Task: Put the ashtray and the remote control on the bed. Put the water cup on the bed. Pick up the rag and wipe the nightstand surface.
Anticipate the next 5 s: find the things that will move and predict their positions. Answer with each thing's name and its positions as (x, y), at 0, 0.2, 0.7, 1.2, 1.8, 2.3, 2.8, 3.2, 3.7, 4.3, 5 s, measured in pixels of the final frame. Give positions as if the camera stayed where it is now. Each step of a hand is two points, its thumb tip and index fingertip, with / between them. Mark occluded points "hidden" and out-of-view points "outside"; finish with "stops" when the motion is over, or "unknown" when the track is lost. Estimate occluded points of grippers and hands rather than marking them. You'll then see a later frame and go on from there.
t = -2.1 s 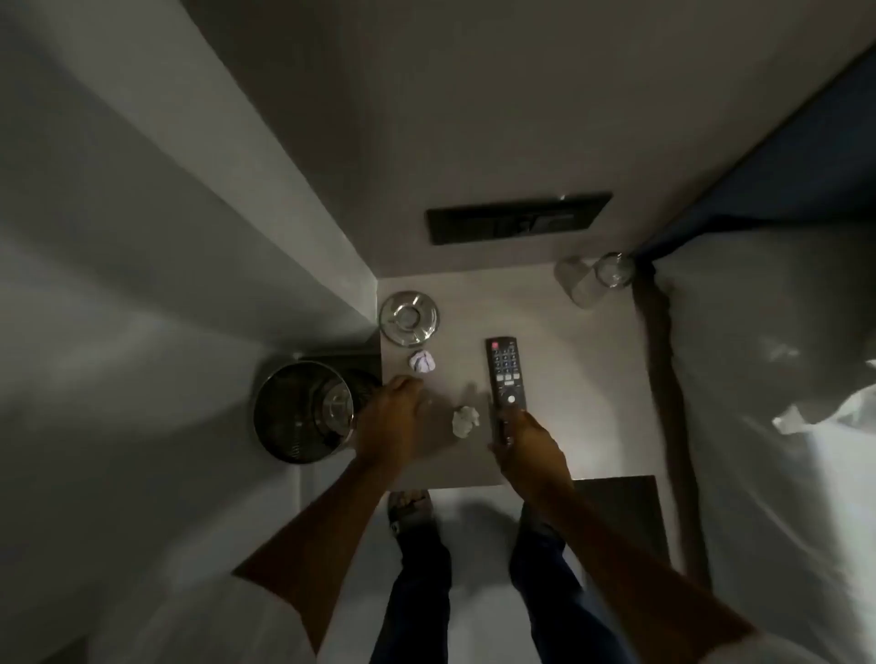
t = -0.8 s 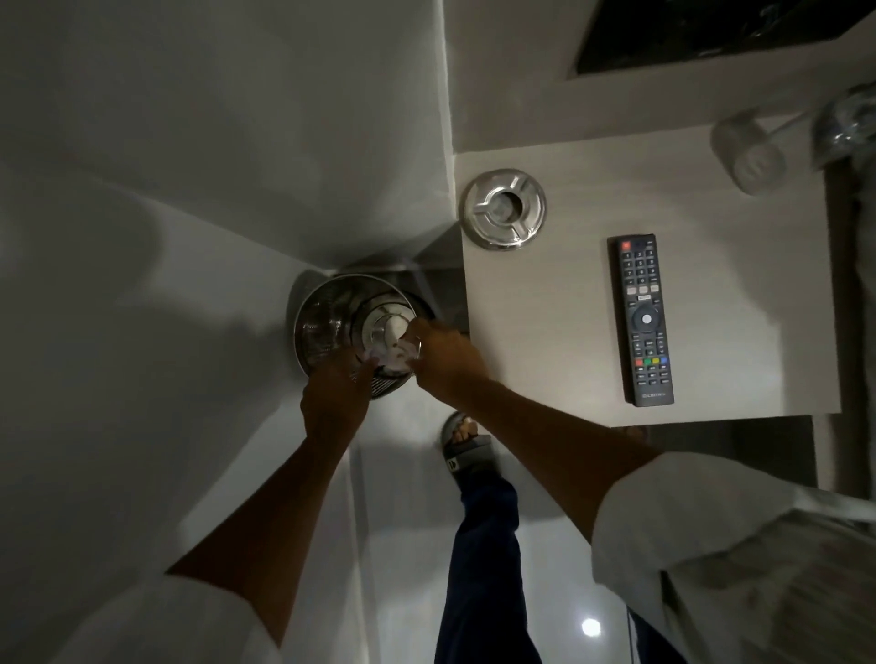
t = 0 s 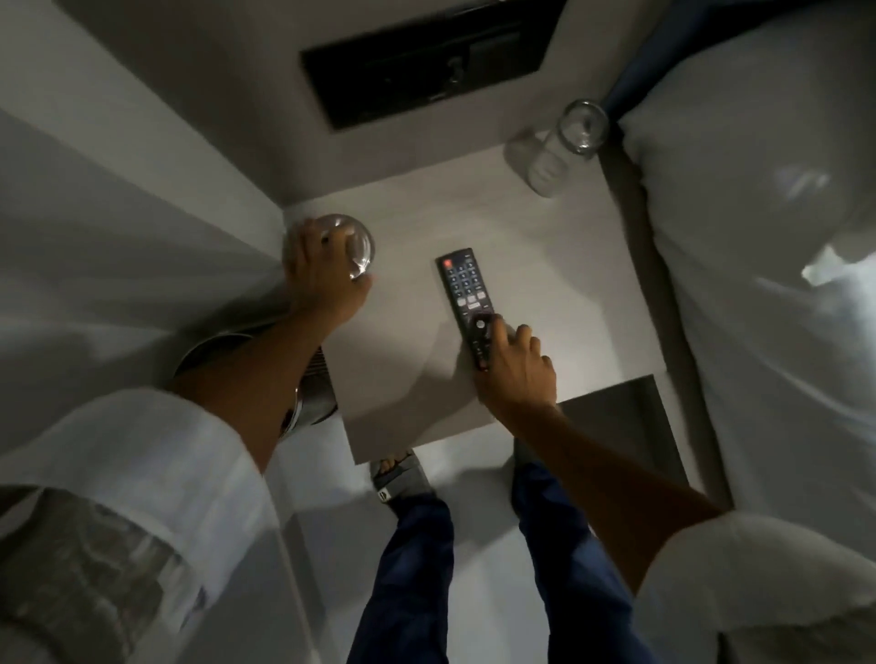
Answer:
round metal ashtray: (344, 246) (381, 292) (779, 372) outside outside outside outside outside outside hidden hidden
black remote control: (474, 312) (499, 336) outside outside outside outside outside outside outside hidden hidden
clear drinking glass: (565, 148) (565, 148) (565, 148) (565, 148) (565, 148) (573, 160) (830, 281) outside hidden hidden hidden
left hand: (370, 282)/(346, 235) (401, 321)/(365, 263) (831, 434)/(811, 329) outside (648, 188)/(645, 141) (596, 172)/(590, 129) (851, 295)/(796, 237) outside outside outside outside
right hand: (480, 368)/(497, 318) (492, 390)/(511, 332) outside outside (805, 244)/(805, 184) (724, 274)/(703, 242) outside outside outside outside outside

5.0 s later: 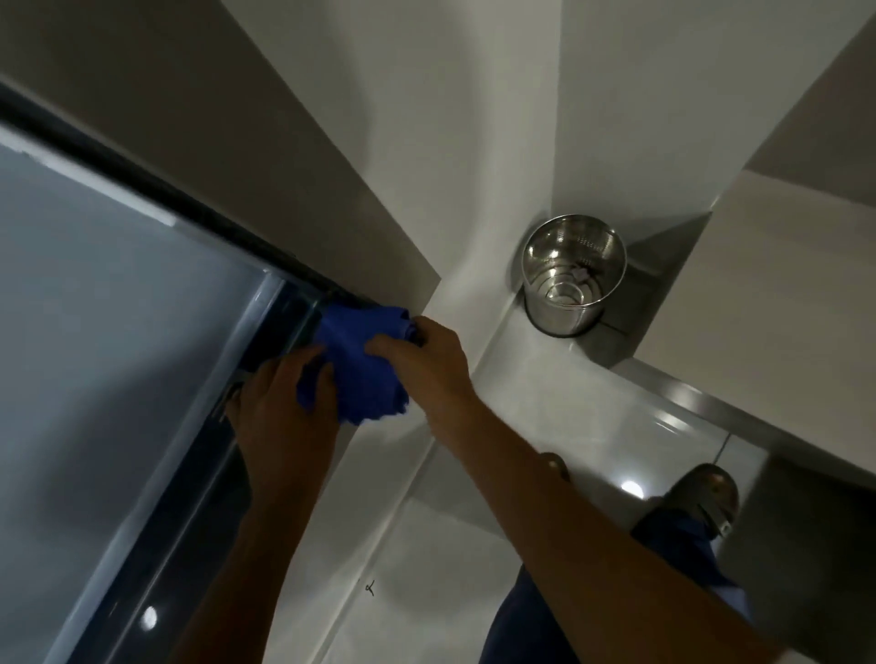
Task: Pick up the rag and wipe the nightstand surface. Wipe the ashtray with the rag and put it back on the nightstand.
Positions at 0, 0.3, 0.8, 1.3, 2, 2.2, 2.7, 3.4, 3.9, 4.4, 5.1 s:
blue cloth rag: (360, 361) (617, 401) outside outside (872, 409) outside (868, 331) outside (751, 227) (689, 362) outside
left hand: (327, 376)/(316, 356) (572, 381)/(536, 350) (816, 397)/(822, 379) (697, 337)/(702, 296) (707, 338)/(706, 297) (707, 340)/(708, 299) (705, 339)/(703, 298) (706, 340)/(706, 298) (693, 327)/(686, 292) (667, 347)/(658, 364) (830, 461)/(831, 434)
right hand: (371, 345)/(388, 353) (626, 368)/(621, 363) outside (826, 434)/(867, 412) (802, 423)/(824, 400) outside (823, 343)/(851, 314) outside (715, 238)/(732, 207) (679, 352)/(681, 339) outside/(871, 477)

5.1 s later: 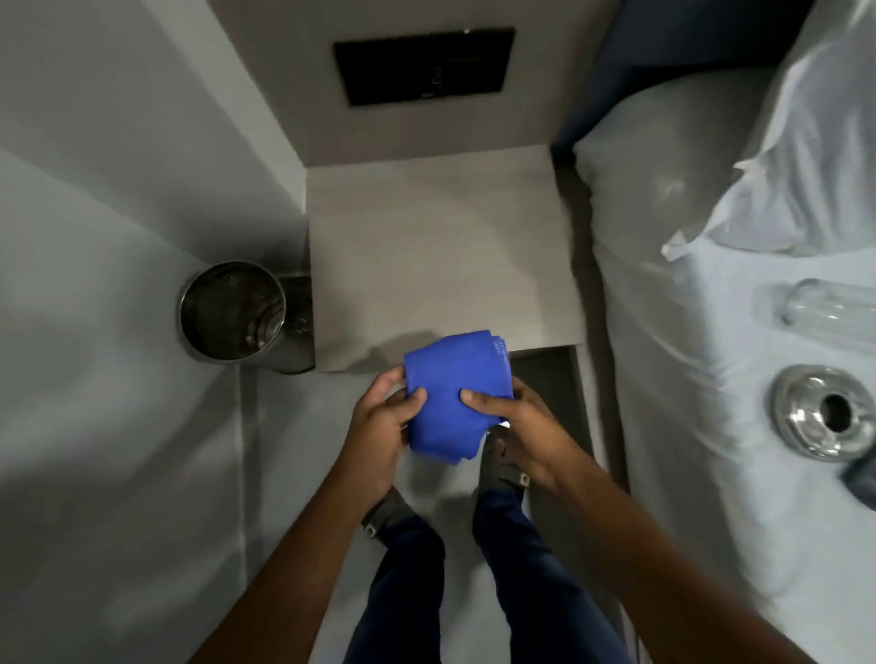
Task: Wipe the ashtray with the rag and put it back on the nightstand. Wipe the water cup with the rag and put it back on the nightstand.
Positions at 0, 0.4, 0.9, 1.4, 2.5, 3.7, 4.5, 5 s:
round metal ashtray: (825, 412) (825, 412) (825, 412) (785, 424) (439, 339) (338, 200) stops
clear drinking glass: (832, 314) (832, 314) (832, 314) (832, 314) (832, 314) (832, 314) (832, 314) (859, 315)
blue cloth rag: (457, 394) (641, 368) outside (828, 385) (491, 339) (447, 306) (813, 354) outside
left hand: (425, 391)/(422, 366) (599, 349)/(600, 326) (762, 385)/(762, 370) (765, 403)/(774, 374) (413, 356)/(406, 323) (349, 224)/(333, 208) (717, 289)/(741, 277) (870, 348)/(868, 290)
right hand: (461, 399)/(467, 377) (641, 378)/(647, 346) outside (819, 422)/(824, 357) (501, 375)/(475, 317) (453, 323)/(433, 283) (804, 357)/(851, 331) outside

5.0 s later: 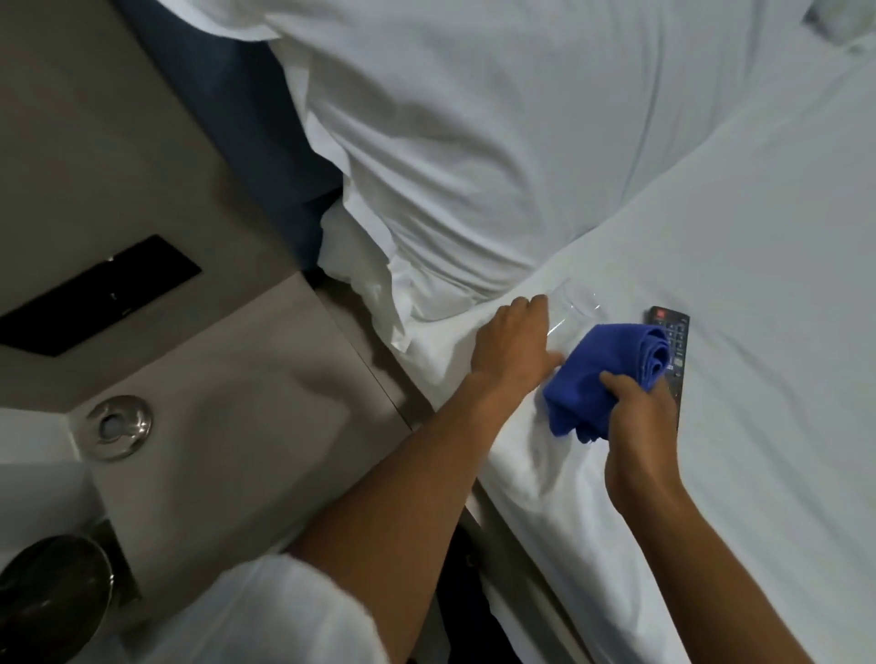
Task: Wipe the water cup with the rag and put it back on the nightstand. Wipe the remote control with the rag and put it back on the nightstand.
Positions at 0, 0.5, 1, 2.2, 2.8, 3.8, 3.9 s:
clear drinking glass: (564, 315) (377, 405) (280, 450) (224, 383) (264, 302) stops
blue cloth rag: (606, 376) (401, 383) (280, 432) (252, 411) (321, 391) (680, 416) (737, 418)
left hand: (563, 355)/(540, 307) (377, 396)/(383, 413) (225, 474)/(243, 447) (196, 360)/(217, 379) (260, 316)/(248, 280) (570, 417)/(567, 405) (620, 433)/(603, 414)
right hand: (603, 373)/(616, 351) (394, 400)/(388, 352) (289, 455)/(258, 394) (259, 422)/(247, 373) (334, 391)/(319, 367) (672, 419)/(698, 393) (729, 424)/(759, 409)

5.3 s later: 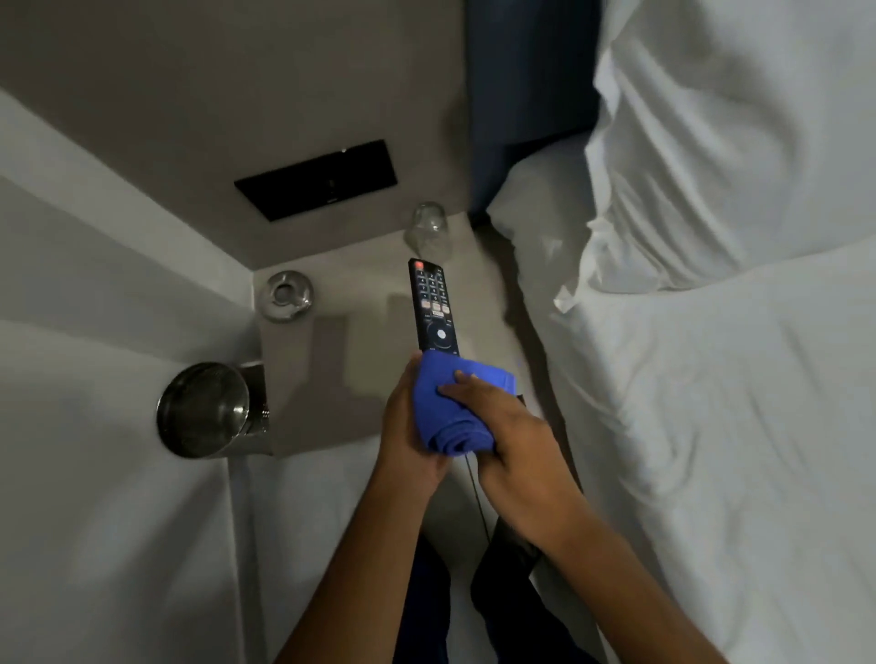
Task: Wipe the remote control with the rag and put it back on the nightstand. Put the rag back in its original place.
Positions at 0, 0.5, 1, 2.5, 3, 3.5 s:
black remote control: (438, 335) (357, 407) (334, 393) (394, 352) stops
blue cloth rag: (460, 401) (425, 363) (337, 379) (378, 426) outside outside
left hand: (416, 364)/(469, 368) (387, 410)/(369, 387) (330, 398)/(350, 375) (335, 438)/(335, 411) outside outside
right hand: (486, 444)/(442, 388) (434, 383)/(408, 336) (361, 410)/(330, 362) (402, 406)/(392, 393) outside outside

